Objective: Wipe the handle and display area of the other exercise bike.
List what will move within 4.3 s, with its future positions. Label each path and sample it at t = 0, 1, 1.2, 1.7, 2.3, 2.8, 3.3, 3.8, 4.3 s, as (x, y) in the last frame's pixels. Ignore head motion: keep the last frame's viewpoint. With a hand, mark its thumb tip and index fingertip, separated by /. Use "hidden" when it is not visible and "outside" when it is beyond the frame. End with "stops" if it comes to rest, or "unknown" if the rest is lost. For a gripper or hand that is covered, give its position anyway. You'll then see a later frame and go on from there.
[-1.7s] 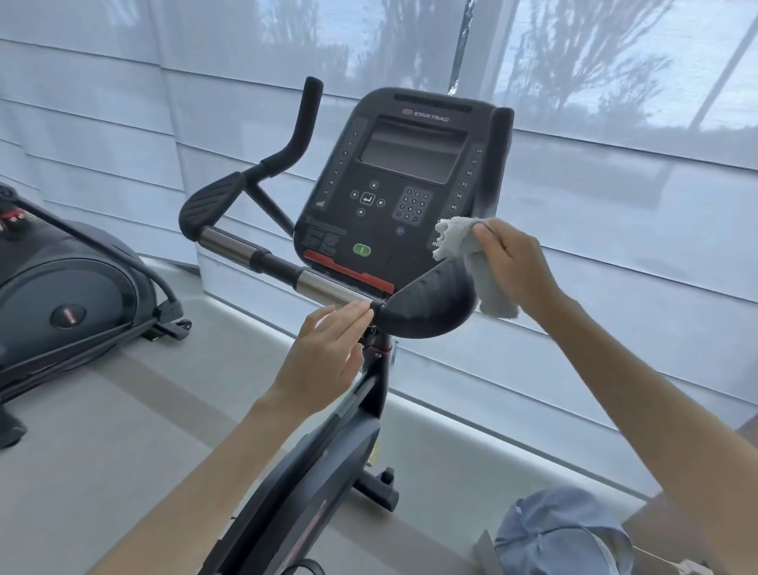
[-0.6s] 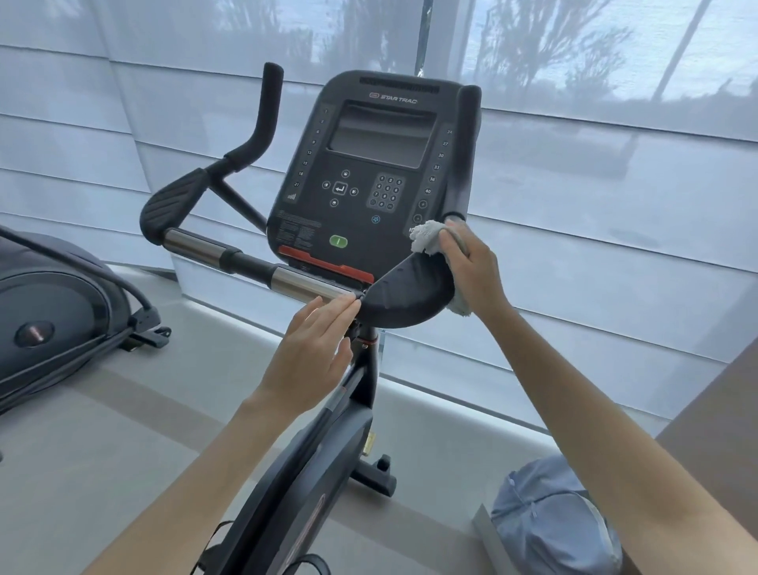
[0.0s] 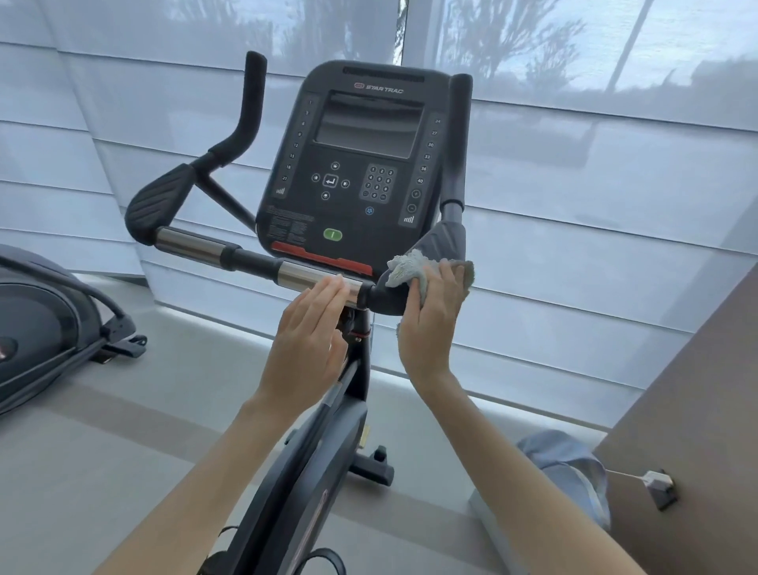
light grey-green cleaning cloth: (412, 269) (406, 236) (388, 255) (361, 263) (293, 269) (321, 282) (259, 274) (333, 289) (272, 269)
left hand: (332, 328)/(344, 285) (356, 327)/(354, 295) (328, 321)/(325, 288) (274, 295)/(271, 262) (245, 294)/(251, 266) (240, 295)/(251, 265) (229, 303)/(248, 265) stops
right hand: (415, 284)/(417, 267) (410, 220)/(422, 240) (391, 236)/(411, 253) (374, 253)/(371, 278) (276, 250)/(276, 261) (326, 280)/(329, 260) (261, 277)/(257, 246) (343, 295)/(323, 258) (267, 278)/(273, 254)

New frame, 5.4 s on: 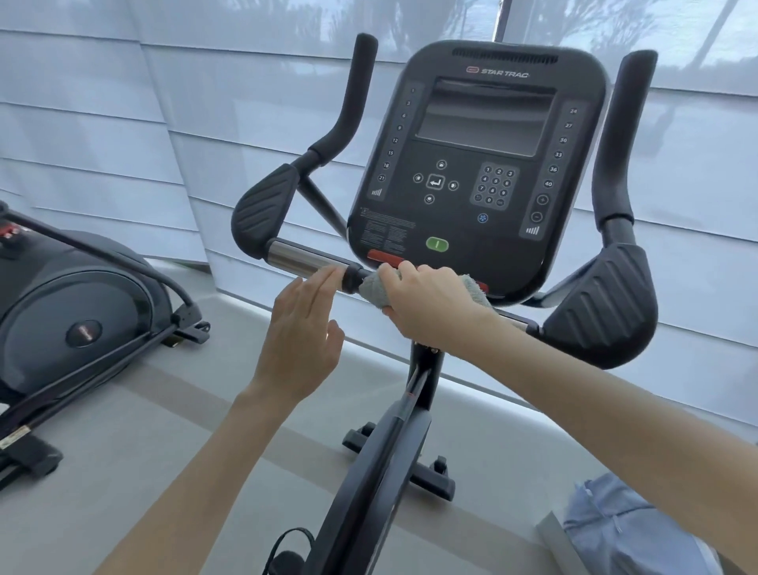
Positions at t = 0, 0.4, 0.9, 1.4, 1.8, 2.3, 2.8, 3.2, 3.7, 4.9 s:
light grey-green cleaning cloth: (377, 288) (409, 302) (476, 325) (407, 303) (449, 322) (442, 316) (375, 281) (459, 320) (420, 309) (618, 234)
left hand: (328, 324)/(338, 271) (324, 329)/(333, 279) (364, 338)/(374, 284) (362, 336)/(375, 284) (356, 340)/(374, 283) (350, 334)/(361, 278) (330, 327)/(335, 271) (361, 335)/(370, 280) (365, 329)/(370, 268) (412, 337)/(422, 288)
right hand: (383, 299)/(389, 269) (356, 281)/(368, 283) (460, 287)/(477, 302) (422, 324)/(425, 275) (404, 276)/(408, 282) (452, 335)/(440, 297) (363, 281)/(356, 257) (426, 291)/(414, 281) (435, 331)/(409, 282) (621, 240)/(598, 215)

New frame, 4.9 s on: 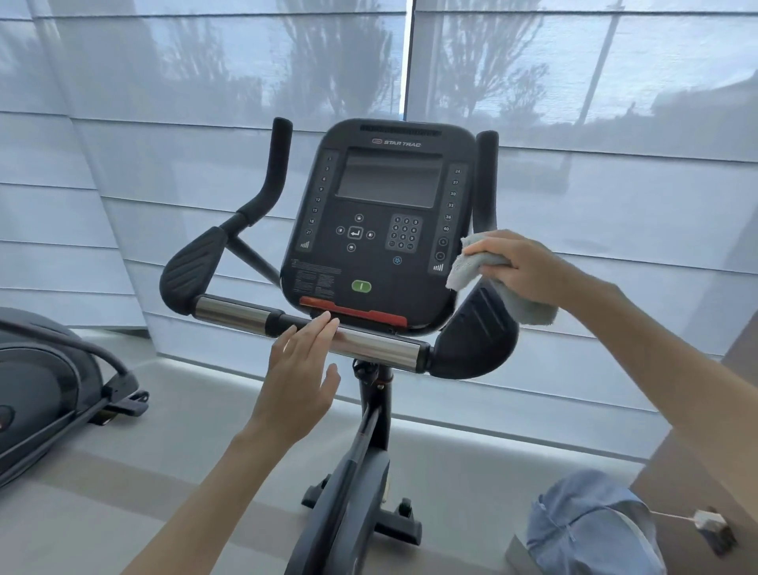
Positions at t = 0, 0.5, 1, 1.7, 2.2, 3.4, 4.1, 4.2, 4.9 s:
light grey-green cleaning cloth: (480, 267) (458, 312) (463, 333) (431, 335) (456, 293) (309, 325) (364, 350) (367, 375) outside
left hand: (330, 369)/(335, 325) (338, 369)/(341, 331) (338, 374)/(341, 334) (337, 376)/(340, 331) (338, 373)/(341, 332) (288, 381)/(287, 334) (299, 397)/(299, 346) (296, 423)/(295, 369) outside
right hand: (483, 271)/(464, 253) (466, 311)/(447, 296) (475, 327)/(448, 316) (437, 341)/(420, 330) (460, 280)/(459, 287) (309, 347)/(286, 304) (385, 364)/(368, 341) (381, 390)/(367, 369) outside

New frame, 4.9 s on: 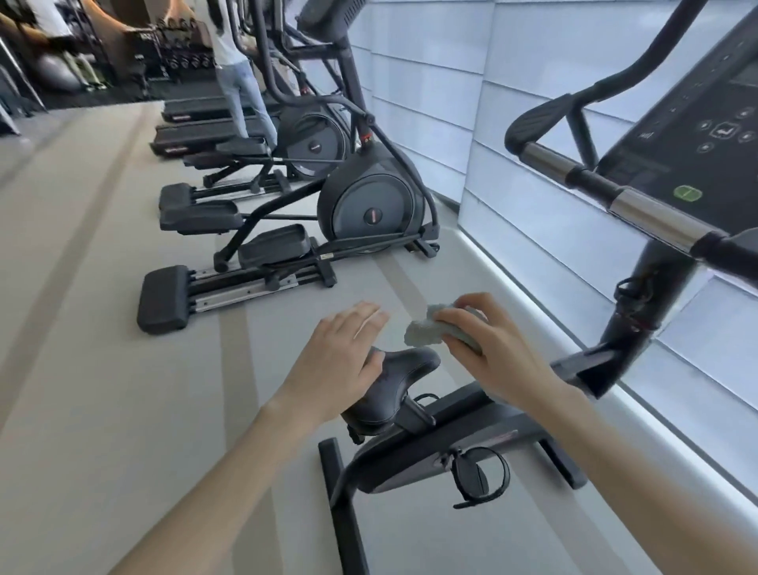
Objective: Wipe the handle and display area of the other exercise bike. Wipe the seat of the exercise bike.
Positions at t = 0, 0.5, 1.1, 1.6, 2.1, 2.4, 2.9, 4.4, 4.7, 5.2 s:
light grey-green cleaning cloth: (438, 328) (312, 316) (358, 339) (385, 350) (378, 360) (416, 344) (382, 354) (413, 350) (414, 358) (390, 374)
left hand: (376, 353)/(384, 314) (244, 352)/(257, 322) (288, 362)/(306, 340) (333, 359)/(350, 350) (339, 345)/(352, 347) (338, 345)/(351, 349) (334, 348)/(351, 350) (348, 344)/(355, 349) stops
right hand: (449, 336)/(437, 314) (317, 319)/(311, 298) (361, 336)/(365, 326) (365, 361)/(390, 346) (360, 369)/(383, 362) (403, 350)/(423, 343) (365, 369)/(387, 358) (395, 354)/(417, 346) (419, 340)/(418, 344) (375, 388)/(401, 377)

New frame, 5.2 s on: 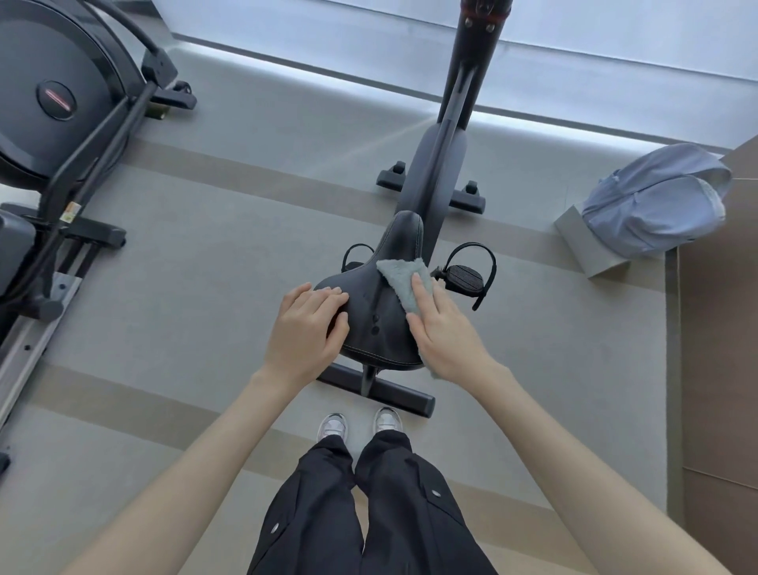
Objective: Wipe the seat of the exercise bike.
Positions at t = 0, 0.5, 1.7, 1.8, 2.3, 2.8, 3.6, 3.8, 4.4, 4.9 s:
light grey-green cleaning cloth: (405, 280) (385, 220) (376, 248) (378, 228) (362, 268) (375, 294) (383, 279) (381, 301) (397, 242) (412, 306)
left hand: (340, 309)/(340, 300) (335, 302)/(340, 296) (333, 319)/(339, 297) (332, 314)/(339, 295) (332, 321)/(334, 300) (330, 322)/(330, 297) (343, 323)/(334, 302) (342, 321)/(335, 302) stops
right hand: (409, 310)/(416, 272) (377, 224)/(375, 219) (374, 268)/(376, 236) (373, 243)/(375, 218) (366, 288)/(365, 255) (380, 324)/(382, 289) (391, 304)/(394, 269) (386, 331)/(392, 292) (384, 214)/(388, 200) (416, 334)/(426, 295)

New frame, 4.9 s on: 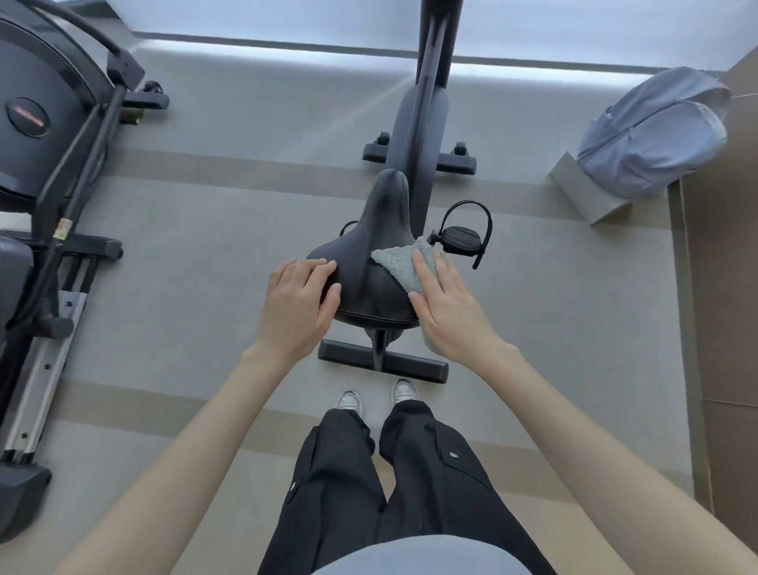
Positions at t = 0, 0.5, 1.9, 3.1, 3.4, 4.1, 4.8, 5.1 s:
light grey-green cleaning cloth: (405, 263) (378, 181) (387, 190) (363, 273) (426, 274) (374, 274) (419, 274) (374, 264)
left hand: (332, 283)/(326, 271) (323, 256)/(324, 269) (344, 255)/(355, 248) (347, 225)/(380, 218) (344, 224)/(377, 221) (345, 213)/(375, 214) stops
right hand: (413, 290)/(418, 250) (369, 197)/(373, 172) (380, 203)/(397, 175) (336, 284)/(376, 278) (429, 269)/(455, 268) (339, 269)/(377, 269) (393, 263)/(428, 275) (348, 252)/(382, 263)

